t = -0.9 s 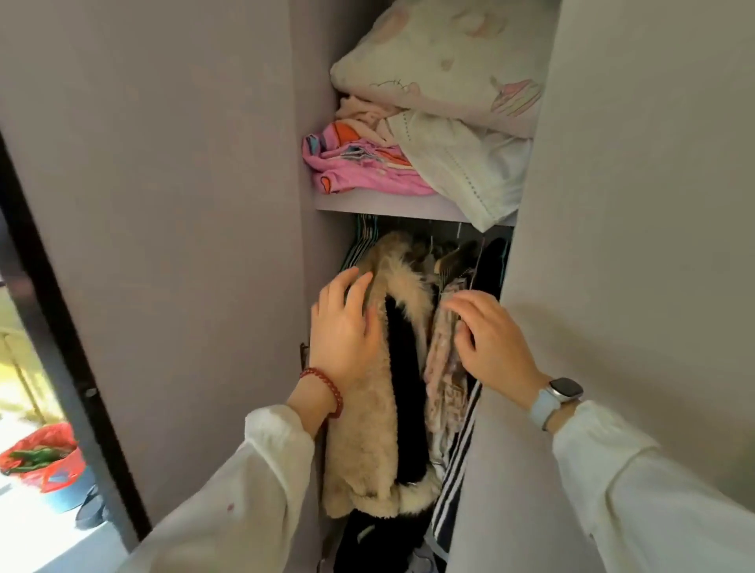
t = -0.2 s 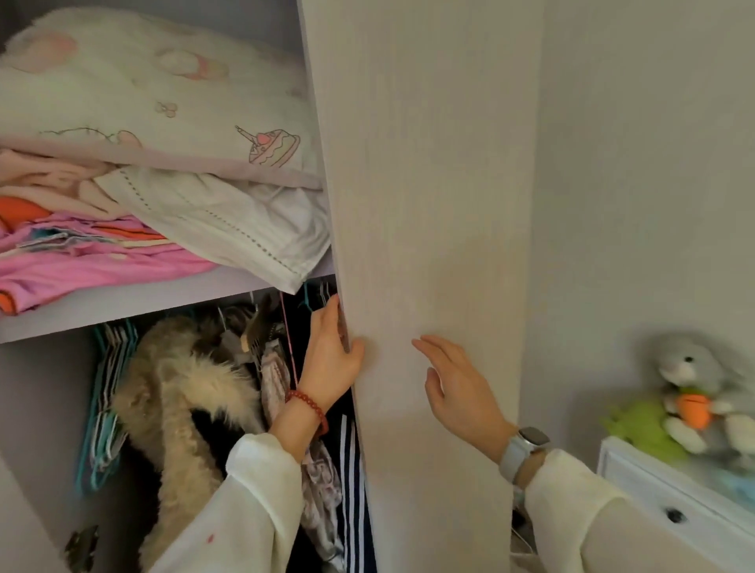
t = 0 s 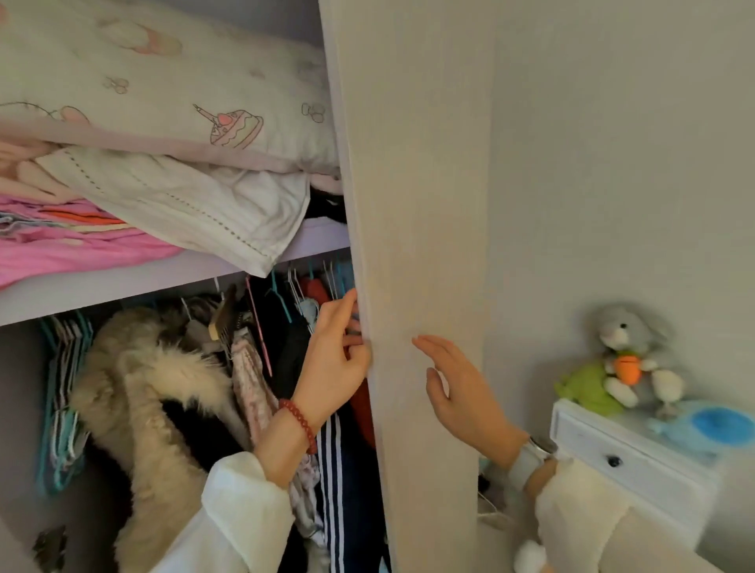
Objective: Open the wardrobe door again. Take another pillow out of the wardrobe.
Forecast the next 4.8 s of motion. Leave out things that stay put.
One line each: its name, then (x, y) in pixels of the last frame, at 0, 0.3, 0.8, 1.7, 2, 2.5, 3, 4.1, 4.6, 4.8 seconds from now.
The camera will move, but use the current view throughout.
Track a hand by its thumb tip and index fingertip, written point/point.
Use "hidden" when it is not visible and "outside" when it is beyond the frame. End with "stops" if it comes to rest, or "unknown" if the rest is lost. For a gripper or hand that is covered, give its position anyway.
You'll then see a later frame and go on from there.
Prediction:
pale lilac wardrobe door: (419, 272) (493, 309) (595, 252) (598, 109) (598, 109) (598, 109) (598, 109) hidden hidden hidden
pink pillow with bow patch and cartoon-print back: (153, 89) (153, 89) (153, 89) (153, 89) (198, 74) outside outside hidden outside outside
left hand: (357, 340)/(362, 281) (455, 361)/(485, 296) (661, 328)/(717, 271) (260, 156)/(251, 98) (175, 132)/(184, 86) outside outside unknown
right hand: (428, 368)/(413, 336) (510, 387)/(505, 339) (724, 353)/(716, 326) (386, 171)/(382, 136) (298, 160)/(300, 96) outside outside unknown

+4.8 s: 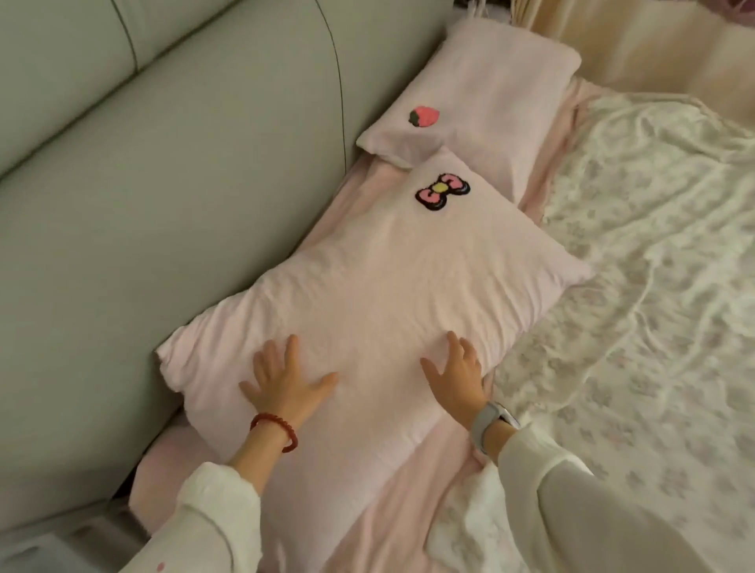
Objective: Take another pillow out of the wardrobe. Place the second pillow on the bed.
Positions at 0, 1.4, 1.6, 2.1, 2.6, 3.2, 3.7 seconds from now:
pink pillow with bow patch and cartoon-print back: (366, 343) (336, 326) (334, 336) (331, 336) (345, 359) (345, 341) (336, 345)
left hand: (334, 369)/(290, 332) (258, 310)/(229, 297) (249, 338)/(214, 325) (226, 329)/(224, 348) (244, 343)/(224, 326) (262, 281)/(269, 271) (263, 309)/(249, 303)
right hand: (424, 357)/(450, 330) (404, 316)/(432, 312) (385, 355)/(431, 348) (396, 372)/(423, 374) (416, 410)/(459, 395) (432, 336)/(436, 338) (402, 318)/(442, 308)

